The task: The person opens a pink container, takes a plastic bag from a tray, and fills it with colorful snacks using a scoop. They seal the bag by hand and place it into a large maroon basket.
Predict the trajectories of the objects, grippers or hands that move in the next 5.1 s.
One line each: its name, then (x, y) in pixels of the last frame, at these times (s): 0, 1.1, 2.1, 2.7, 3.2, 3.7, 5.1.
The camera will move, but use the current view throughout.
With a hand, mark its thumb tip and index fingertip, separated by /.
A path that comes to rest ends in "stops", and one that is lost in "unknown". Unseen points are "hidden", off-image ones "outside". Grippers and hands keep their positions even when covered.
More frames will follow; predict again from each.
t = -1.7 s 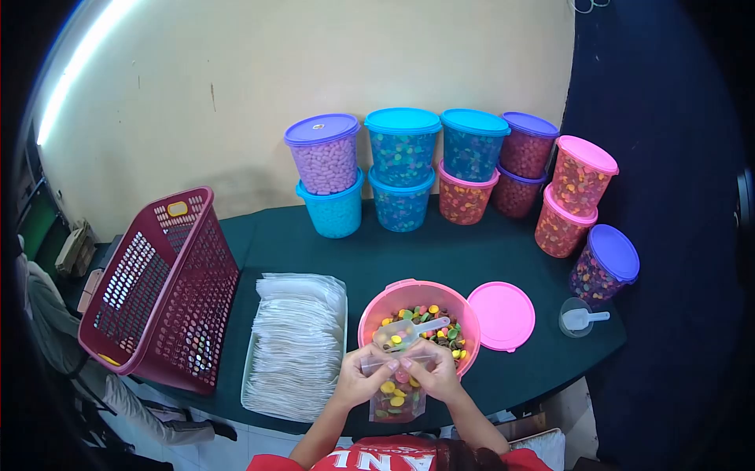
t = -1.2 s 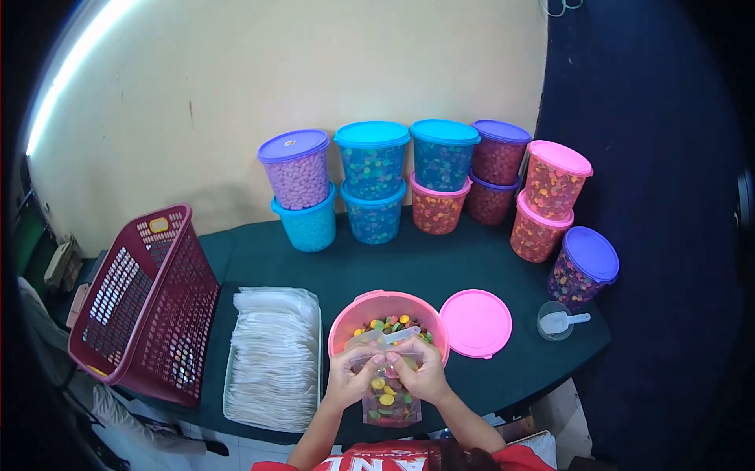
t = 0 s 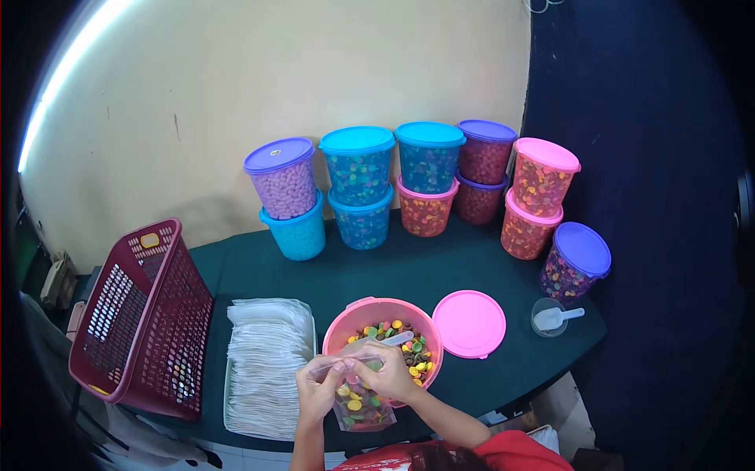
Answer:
clear plastic zip bag: (361, 396) (337, 391) hidden hidden hidden hidden hidden
clear plastic zip bag: hidden hidden hidden hidden (262, 403) (345, 367) (354, 405)
left hand: (343, 366)/(344, 362) (297, 363)/(305, 357) (223, 348)/(223, 345) (268, 431)/(263, 417) (219, 403)/(205, 379) (328, 394)/(270, 353) (373, 426)/(365, 381)
right hand: (350, 364)/(349, 358) (355, 351)/(343, 349) (336, 409)/(336, 405) (289, 436)/(289, 426) (298, 409)/(292, 408) (382, 374)/(378, 365) (370, 399)/(388, 400)

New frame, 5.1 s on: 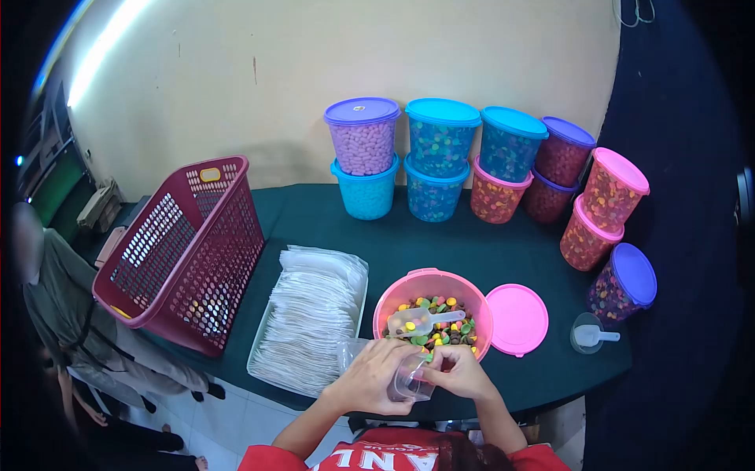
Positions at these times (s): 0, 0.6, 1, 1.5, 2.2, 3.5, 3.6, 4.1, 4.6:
clear plastic zip bag: (399, 374) (361, 340) (343, 341) (369, 374) (379, 373) (379, 331) (372, 329) (364, 330) (353, 319)
large translucent plastic scoop: (416, 321) (414, 323) (425, 298) (409, 316) (428, 339) (431, 294) (439, 297) (440, 291) (428, 298)
left hand: (411, 399)/(418, 351) (374, 370)/(366, 306) (335, 345)/(350, 307) (349, 382)/(372, 345) (379, 388)/(377, 346) (401, 355)/(378, 294) (395, 354)/(372, 295) (387, 361)/(362, 296) (373, 349)/(351, 287)
right hand: (416, 371)/(433, 376) (431, 330)/(439, 313) (442, 298)/(442, 291) (425, 313)/(422, 308) (441, 324)/(444, 327) (455, 287)/(465, 292) (462, 289)/(470, 294) (454, 289)/(460, 284) (445, 304)/(440, 290)

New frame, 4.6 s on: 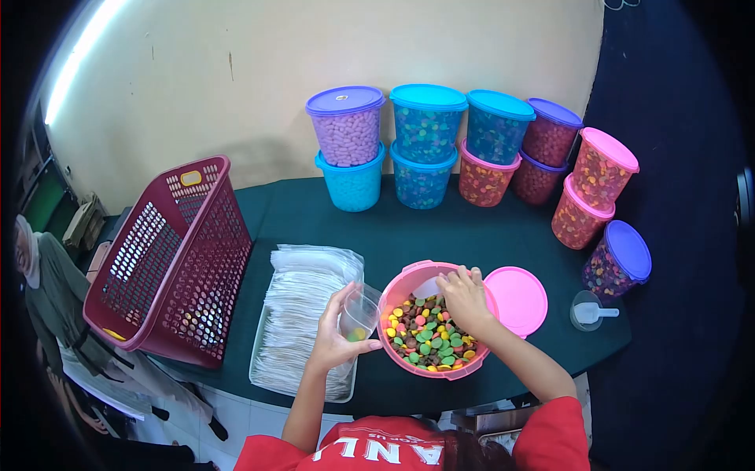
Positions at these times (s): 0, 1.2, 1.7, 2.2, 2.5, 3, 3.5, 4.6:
clear plastic zip bag: (357, 318) (382, 346) (371, 340) (402, 328) (427, 326) (439, 308) (383, 342) (374, 363)
large translucent plastic scoop: (429, 288) (447, 337) (428, 327) (456, 300) (456, 298) (459, 283) (482, 288) (432, 342)
left hand: (382, 347)/(352, 284) (401, 367)/(387, 313) (390, 364)/(380, 306) (423, 354)/(399, 299) (449, 346)/(419, 296) (466, 324)/(432, 278) (403, 347)/(367, 298) (351, 324)/(380, 323)
right hand: (448, 293)/(442, 279) (470, 343)/(475, 338) (453, 330)/(455, 337) (479, 281)/(487, 288) (469, 275)/(476, 273) (469, 259)/(482, 246) (507, 273)/(507, 268) (452, 338)/(443, 327)

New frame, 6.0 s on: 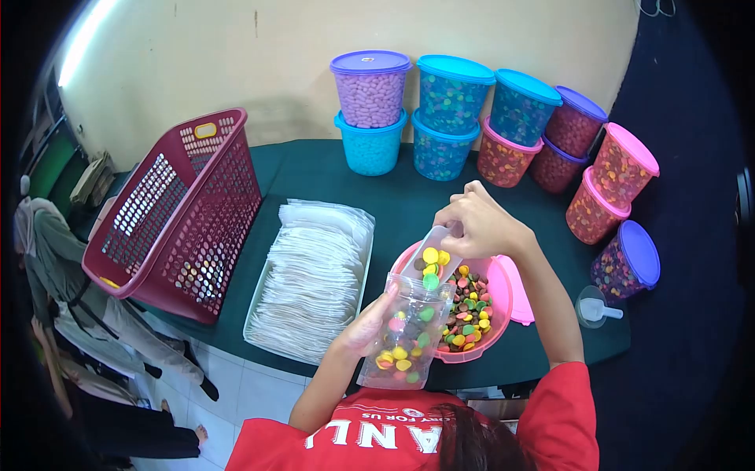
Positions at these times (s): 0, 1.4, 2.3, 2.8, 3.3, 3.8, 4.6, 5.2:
clear plastic zip bag: (405, 332) (406, 335) (401, 340) (404, 348) (388, 360) (375, 403) (97, 242) hidden
large translucent plastic scoop: (433, 261) (453, 298) stops
left hand: (392, 283)/(418, 285) (381, 306)/(384, 300) (390, 308)/(389, 306) (410, 319)/(412, 313) (385, 346)/(392, 339) (339, 409)/(340, 404) (79, 303)/(81, 296) (132, 282)/(124, 273)
right hand: (449, 245)/(444, 234) (437, 300)/(428, 296) (421, 309)/(417, 306) (418, 317)/(417, 315) (397, 346)/(399, 339) (409, 401)/(413, 394) (301, 342)/(301, 309) (360, 340)/(363, 319)

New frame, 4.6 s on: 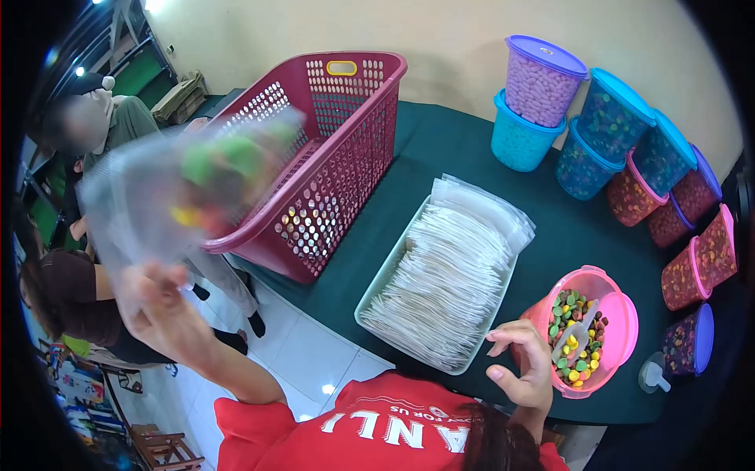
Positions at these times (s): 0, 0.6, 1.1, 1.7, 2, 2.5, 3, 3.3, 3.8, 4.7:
left hand: (141, 285)/(147, 272) (241, 253)/(228, 237) (569, 398)/(572, 392) (606, 389)/(605, 385) (492, 387)/(493, 386) (410, 384)/(409, 385) (424, 364)/(422, 359) (411, 359)/(411, 354) (372, 340)/(373, 331) (456, 365)/(432, 343)
right hand: (482, 373)/(494, 337) (524, 372)/(534, 351) (594, 426)/(601, 416) (602, 404)/(603, 399) (535, 430)/(531, 425) (442, 381)/(449, 371) (445, 370)/(451, 367) (442, 373)/(449, 369) (454, 375)/(460, 371) (545, 373)/(538, 367)

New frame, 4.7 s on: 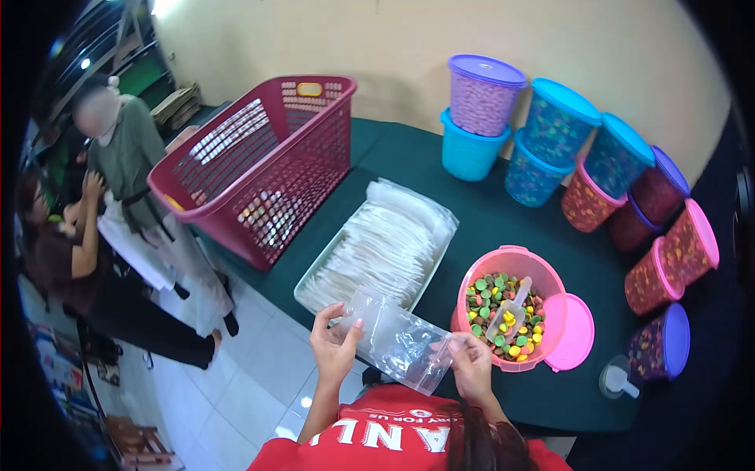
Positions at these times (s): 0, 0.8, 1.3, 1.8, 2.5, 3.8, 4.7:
clear plastic zip bag: (398, 340) (450, 386) (449, 380) (456, 389) (462, 390) (474, 370) (444, 381)
left hand: (363, 326)/(341, 303) (450, 410)/(473, 358) (454, 396)/(466, 352) (462, 405)/(474, 366) (457, 419)/(489, 364) (418, 358)/(418, 345) (457, 399)/(447, 361)
right hand: (449, 344)/(444, 339) (458, 384)/(462, 382) (465, 378)/(461, 372) (468, 378)/(472, 368) (456, 388)/(473, 367) (516, 386)/(514, 383) (519, 321)/(521, 328)

